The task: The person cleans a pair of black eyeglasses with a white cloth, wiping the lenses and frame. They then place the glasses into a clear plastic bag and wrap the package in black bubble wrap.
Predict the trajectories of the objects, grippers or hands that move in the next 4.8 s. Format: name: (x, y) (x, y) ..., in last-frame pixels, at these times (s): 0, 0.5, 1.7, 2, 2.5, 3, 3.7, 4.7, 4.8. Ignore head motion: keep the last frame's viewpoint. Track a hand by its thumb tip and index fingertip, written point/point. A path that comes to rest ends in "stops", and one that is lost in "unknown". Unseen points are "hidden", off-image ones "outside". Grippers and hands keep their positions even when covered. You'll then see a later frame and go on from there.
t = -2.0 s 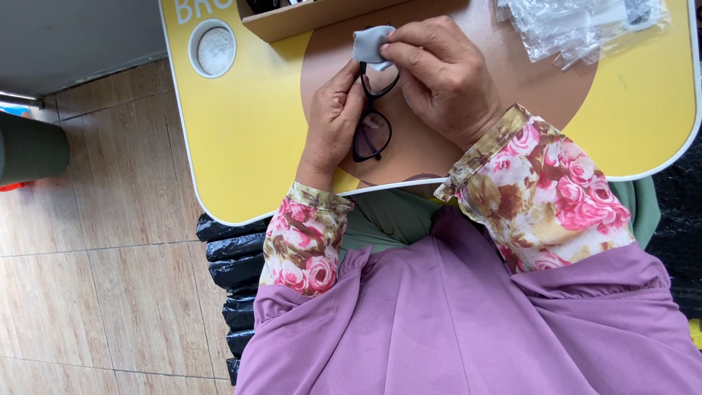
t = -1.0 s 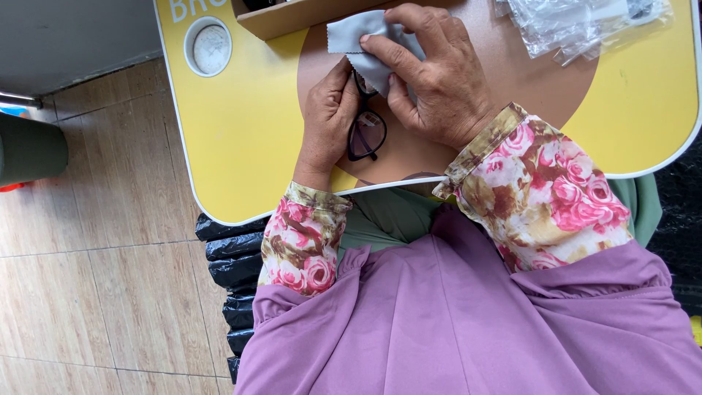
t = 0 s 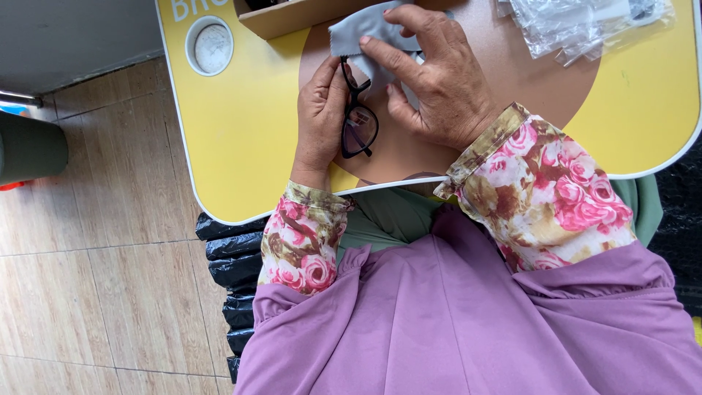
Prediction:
black eyeglasses: (355, 97) (355, 95) (328, 83) (330, 86) (368, 103) (377, 88) (395, 76) (404, 76) (402, 76)
light grey cleaning cloth: (371, 39) (365, 39) (375, 65) (375, 64) (389, 52) stops
left hand: (343, 70)/(352, 57) (345, 69)/(350, 50) (316, 60)/(327, 58) (318, 62)/(326, 43) (361, 78)/(366, 56) (309, 68)/(349, 48) (391, 101)/(382, 70) (392, 96)/(381, 67) (391, 95)/(380, 68)
right hand: (392, 87)/(365, 43) (389, 84)/(363, 34) (376, 105)/(381, 94) (374, 100)/(379, 80) (389, 98)/(358, 43) (406, 97)/(397, 31) (410, 94)/(416, 40) outside outside

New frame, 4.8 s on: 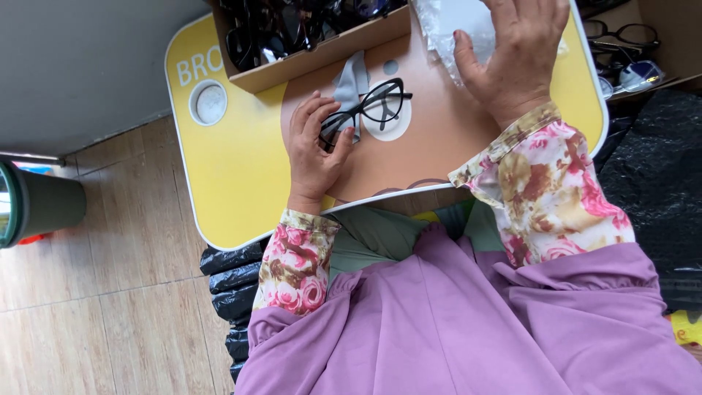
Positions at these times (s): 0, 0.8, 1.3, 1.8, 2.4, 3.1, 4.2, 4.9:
black eyeglasses: (360, 112) (356, 116) (356, 116) (356, 116) (356, 116) (356, 116) (372, 111) (369, 125)
clear plastic bag: hidden hidden (437, 6) (437, 5) (391, 38) (296, 172) (279, 170) (280, 171)
left hand: (350, 127)/(339, 107) (472, 80)/(469, 64) (467, 59)/(452, 55) (456, 56)/(440, 49) (347, 93)/(352, 82) (295, 181)/(282, 154) (333, 158)/(310, 126) (333, 158)/(308, 124)
right hand: (461, 31)/outside (513, 9)/(509, 8) (511, 11)/(505, 9) (502, 15)/(497, 9) (473, 32)/(483, 16) (382, 121)/(379, 85) (393, 125)/(391, 93) (391, 135)/(384, 108)

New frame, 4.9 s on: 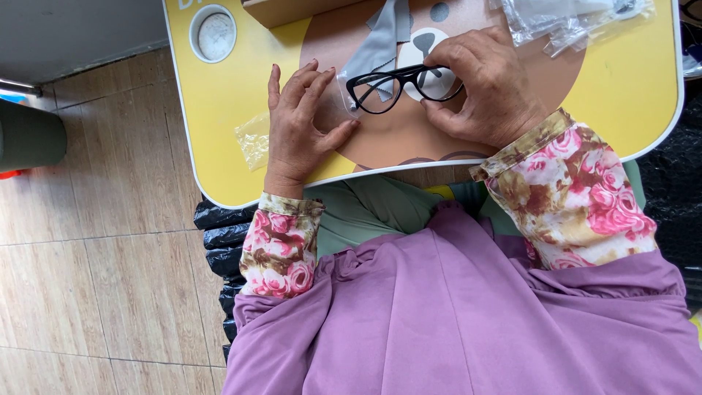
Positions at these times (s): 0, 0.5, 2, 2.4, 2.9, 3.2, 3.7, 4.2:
black eyeglasses: (406, 80) (408, 80) (411, 77) (411, 81) (407, 84) (408, 84) (407, 80) (410, 64)
right hand: (429, 95)/(430, 61) (433, 97)/(431, 61) (439, 91)/(435, 58) (438, 95)/(432, 63) (433, 98)/(427, 66) (435, 97)/(428, 68) (435, 90)/(429, 62) (432, 79)/(437, 49)

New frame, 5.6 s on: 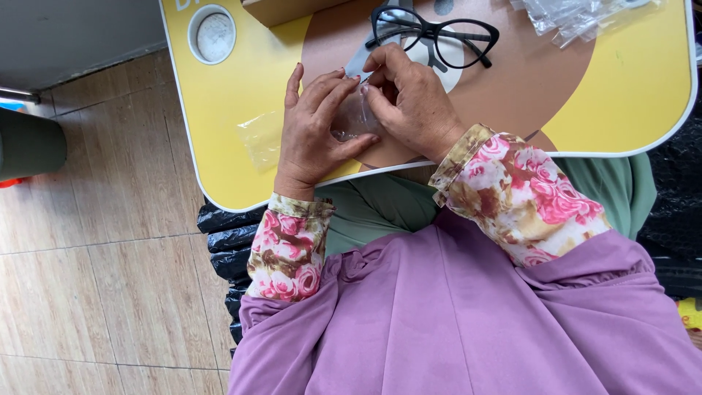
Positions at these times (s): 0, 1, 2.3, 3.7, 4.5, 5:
black eyeglasses: (431, 33) (431, 33) (431, 33) (415, 75) (414, 81) (413, 83)
left hand: (378, 128)/(357, 80) (374, 119)/(353, 78) (365, 111)/(345, 74) (364, 109)/(338, 69) (366, 110)/(340, 72) (370, 113)/(346, 77)
right hand: (367, 89)/(368, 71) (369, 88)/(375, 82) (376, 84)/(378, 76) (427, 89)/(426, 63) (426, 88)/(413, 69) (424, 88)/(414, 73)

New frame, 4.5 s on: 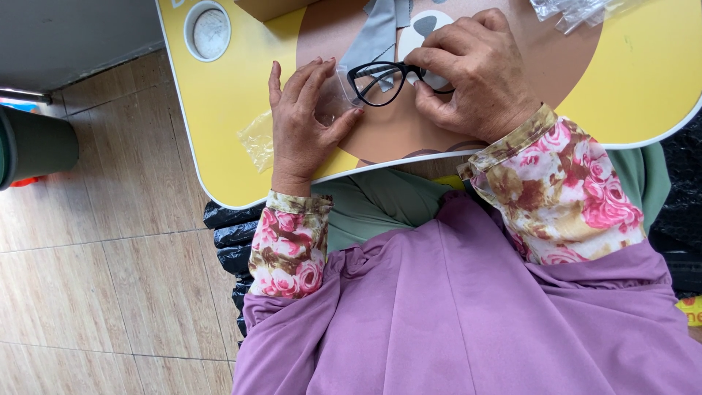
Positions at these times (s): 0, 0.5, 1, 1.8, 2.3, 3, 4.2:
black eyeglasses: (407, 74) (407, 75) (391, 79) (408, 85) (394, 91) (407, 78) (340, 83)
clear plastic bag: (298, 122) (299, 122) (298, 121) (318, 127) (326, 123) (327, 90) (278, 75)
left hand: (360, 104)/(333, 66) (364, 107)/(338, 71) (365, 109)/(344, 71) (385, 116)/(363, 76) (399, 114)/(383, 77) (390, 110)/(373, 82) (294, 64)/(301, 48)
right hand: (420, 80)/(407, 60) (419, 80)/(407, 64) (401, 81)/(385, 65) (419, 93)/(413, 57) (407, 114)/(399, 71) (421, 92)/(412, 59) (388, 113)/(379, 66)

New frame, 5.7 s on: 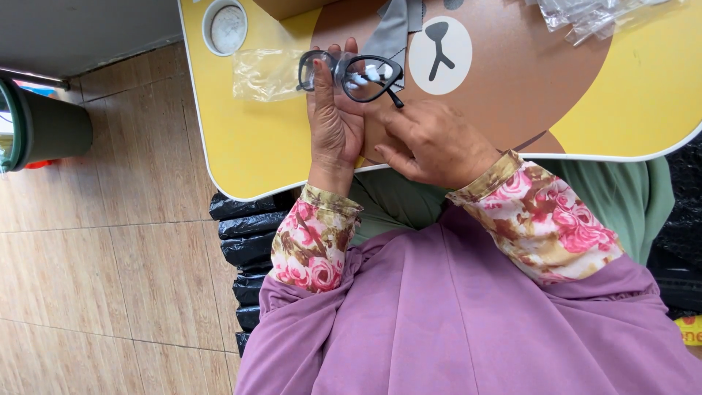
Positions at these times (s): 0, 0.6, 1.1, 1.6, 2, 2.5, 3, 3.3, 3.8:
black eyeglasses: (343, 70) (360, 71) (354, 72) (344, 71) (354, 75) (354, 74) (346, 72) (348, 68) (353, 44)
clear plastic bag: (296, 75) (298, 66) (298, 68) (295, 73) (297, 67) (316, 61) (333, 61) (339, 60) (361, 53)
left hand: (321, 64)/(331, 50) (337, 65)/(329, 46) (329, 67)/(327, 48) (320, 66)/(318, 47) (334, 68)/(322, 45) (362, 78)/(349, 43) (379, 89)/(371, 46) (392, 96)/(385, 44) (423, 116)/(413, 48)
right hand: (380, 147)/(365, 105) (384, 143)/(370, 94) (384, 144)/(375, 105) (395, 113)/(410, 78) (403, 99)/(407, 74) (399, 103)/(415, 70) (397, 110)/(406, 76) (402, 103)/(399, 68) (405, 92)/(421, 80)

